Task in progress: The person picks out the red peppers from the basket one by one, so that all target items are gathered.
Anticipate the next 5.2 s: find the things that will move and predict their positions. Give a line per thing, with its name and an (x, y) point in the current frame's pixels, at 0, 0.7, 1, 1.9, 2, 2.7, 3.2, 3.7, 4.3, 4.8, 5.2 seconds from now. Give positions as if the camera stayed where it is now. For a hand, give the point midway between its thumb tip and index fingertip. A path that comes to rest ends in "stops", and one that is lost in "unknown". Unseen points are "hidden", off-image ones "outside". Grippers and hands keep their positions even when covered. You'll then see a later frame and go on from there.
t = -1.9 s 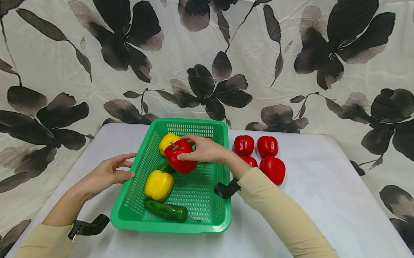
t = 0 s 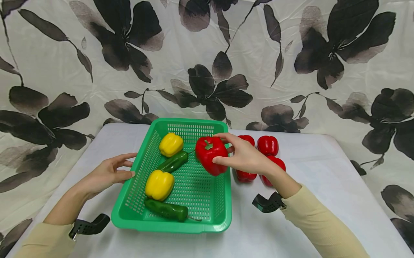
red bell pepper: (212, 156) (227, 160) (236, 164) (253, 183) (253, 186) (249, 201) (248, 204) stops
right hand: (208, 148) (225, 152) (232, 155) (250, 175) (249, 177) (245, 191) stops

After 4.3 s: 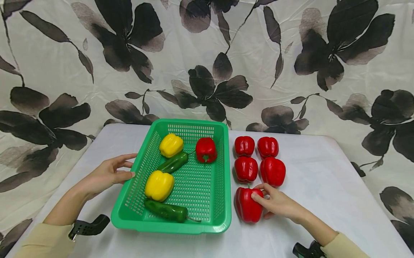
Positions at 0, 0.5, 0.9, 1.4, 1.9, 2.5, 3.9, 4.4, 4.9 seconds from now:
right hand: (245, 192) (244, 192) (245, 193) (247, 193) (249, 191) (252, 182) (232, 154) (221, 144) (210, 137)

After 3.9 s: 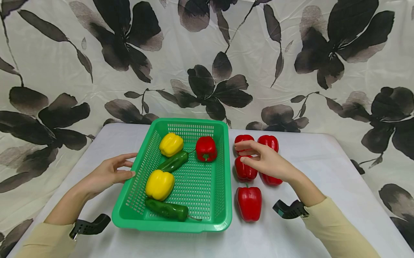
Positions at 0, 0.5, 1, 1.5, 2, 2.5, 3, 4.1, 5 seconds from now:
red bell pepper: (206, 149) (206, 149) (206, 149) (206, 149) (206, 149) (206, 149) (205, 150) (202, 152) (198, 148)
right hand: (232, 154) (221, 144) (210, 136) (200, 132) (194, 133) (193, 134) (197, 134) (191, 144) (188, 141)

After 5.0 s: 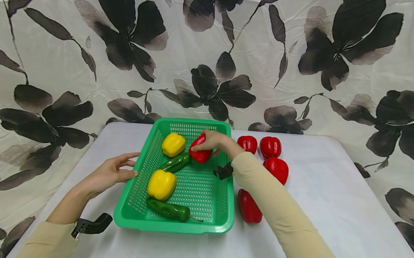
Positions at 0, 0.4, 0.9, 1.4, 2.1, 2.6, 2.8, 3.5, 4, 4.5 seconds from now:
red bell pepper: (201, 148) (199, 146) (202, 143) (213, 144) (232, 146) (247, 157) (251, 161) (267, 170) (280, 178) (292, 187)
right hand: (191, 141) (191, 139) (193, 137) (206, 139) (224, 141) (242, 154) (246, 158) (261, 166) (274, 173) (285, 181)

